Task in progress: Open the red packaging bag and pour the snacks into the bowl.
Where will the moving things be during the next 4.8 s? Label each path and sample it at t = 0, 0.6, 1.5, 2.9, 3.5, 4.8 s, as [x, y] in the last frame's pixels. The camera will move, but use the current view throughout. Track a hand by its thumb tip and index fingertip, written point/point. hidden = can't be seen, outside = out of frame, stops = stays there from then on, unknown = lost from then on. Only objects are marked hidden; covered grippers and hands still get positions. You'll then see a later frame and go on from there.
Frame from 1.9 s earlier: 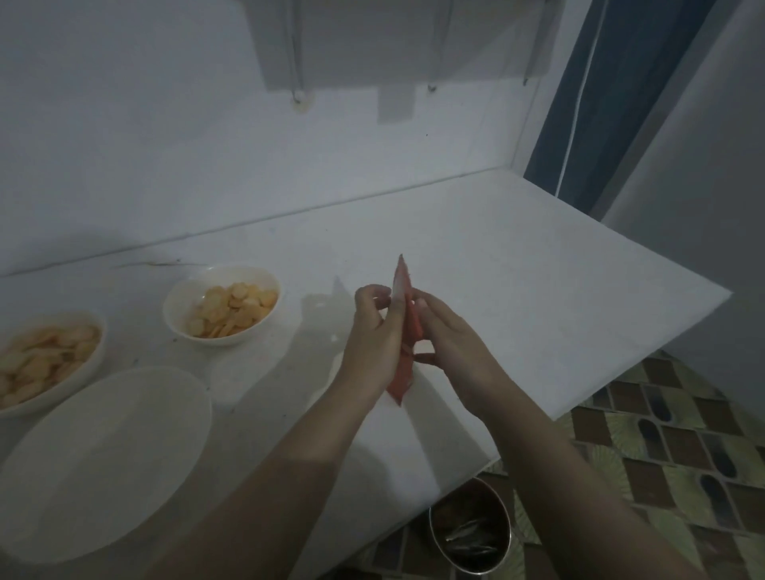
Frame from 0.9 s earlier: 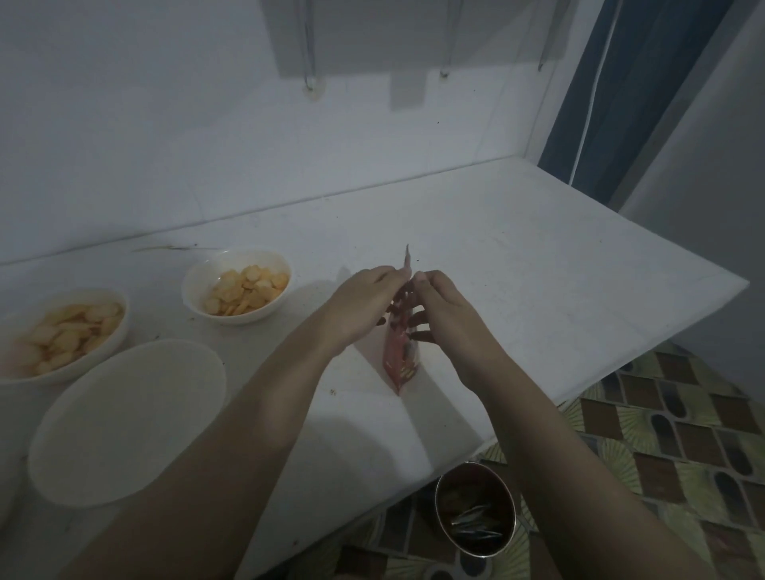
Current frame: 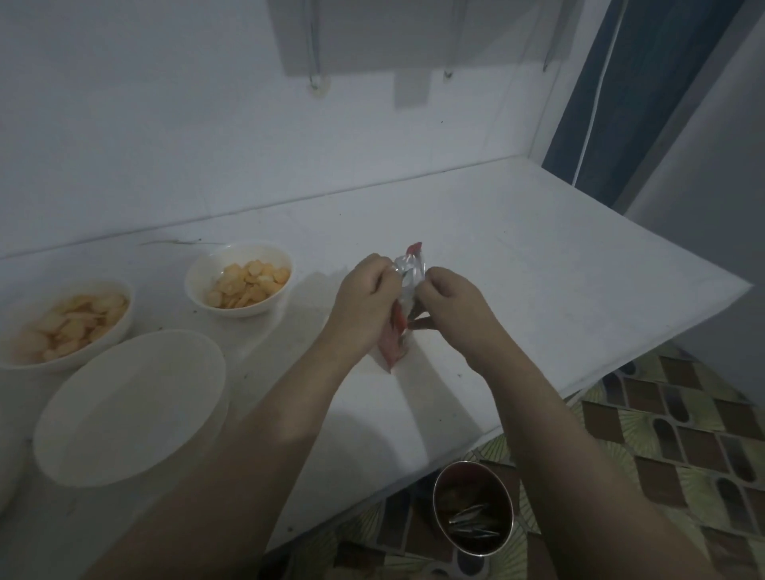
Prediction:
red foil snack bag: [403, 311] [420, 285] [374, 251] [50, 314] [35, 319] [34, 338]
left hand: [391, 273]/[388, 289] [421, 271]/[411, 287] [324, 231]/[341, 248] outside/[20, 263] outside outside
right hand: [416, 281]/[420, 305] [439, 266]/[451, 285] [417, 244]/[416, 272] [78, 284]/[77, 294] [91, 309]/[80, 322] [121, 349]/[107, 361]

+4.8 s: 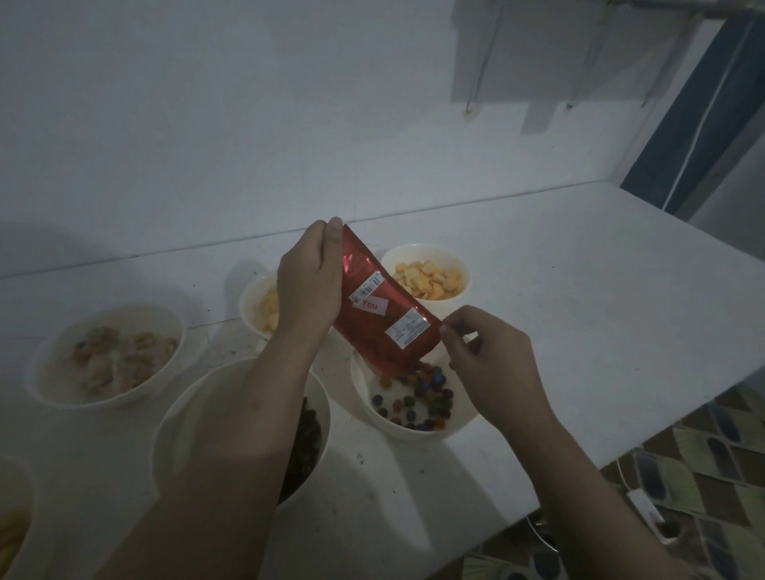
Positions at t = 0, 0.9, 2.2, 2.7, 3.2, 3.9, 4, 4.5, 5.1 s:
red foil snack bag: [382, 309] [381, 310] [427, 311] [421, 329] [442, 302] [424, 312] [411, 301] [485, 293] outside
left hand: [334, 216]/[334, 259] [317, 236]/[331, 258] [422, 248]/[394, 248] [420, 267]/[396, 274] [432, 339]/[427, 300] [390, 252]/[397, 248] [375, 247]/[383, 242] [435, 248]/[440, 243] outside
right hand: [446, 322]/[441, 331] [454, 330]/[446, 338] [485, 287]/[452, 277] [449, 289]/[457, 263] [480, 244]/[479, 243] [426, 300]/[429, 298] [417, 316]/[418, 310] [532, 322]/[541, 309] outside

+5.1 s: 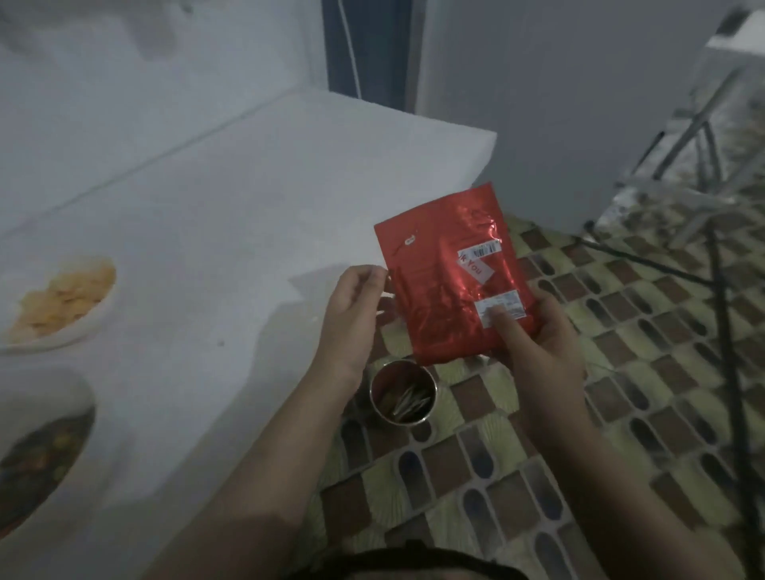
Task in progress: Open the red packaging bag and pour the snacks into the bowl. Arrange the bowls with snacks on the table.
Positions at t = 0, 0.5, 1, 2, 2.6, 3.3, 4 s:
red foil snack bag: [454, 275] [459, 370] [398, 392] hidden hidden hidden hidden
left hand: [380, 268]/[391, 280] [396, 359]/[402, 360] [379, 383]/[381, 383] [269, 252]/[277, 243] unknown
right hand: [495, 309]/[496, 293] [476, 374]/[483, 366] [411, 378]/[416, 375] [357, 241]/[342, 246] unknown

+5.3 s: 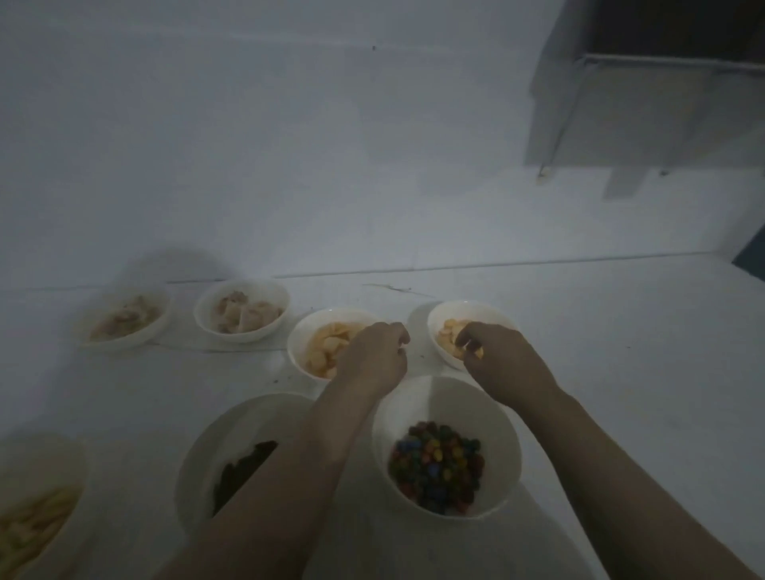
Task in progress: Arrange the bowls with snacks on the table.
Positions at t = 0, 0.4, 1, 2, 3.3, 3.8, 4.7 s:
large white bowl for colorful candies: [446, 446] [446, 446] [446, 446] [446, 446] [436, 362] stops
large white bowl of dark snacks: [251, 466] [251, 466] [251, 466] [251, 466] [305, 376] [301, 377] [296, 368]
large white bowl of yellow sticks: [36, 508] [36, 508] [36, 508] [36, 508] [36, 508] outside [138, 382]
small white bowl of round orange crackers: [469, 334] [473, 334] [452, 293] stops
small white bowl of orange chips: [331, 344] [338, 343] [353, 298] stops
left hand: [399, 344]/[406, 333] [373, 366]/[378, 358] [369, 324]/[385, 313] [366, 438]/[351, 404] [335, 410]/[344, 375] [103, 506]/[73, 480] [161, 415]/[181, 393]
right hand: [469, 349]/[457, 341] [473, 362]/[452, 354] [458, 310]/[439, 305] [401, 417]/[384, 401] [412, 400]/[388, 369] [238, 433]/[216, 410] [256, 404]/[248, 381]

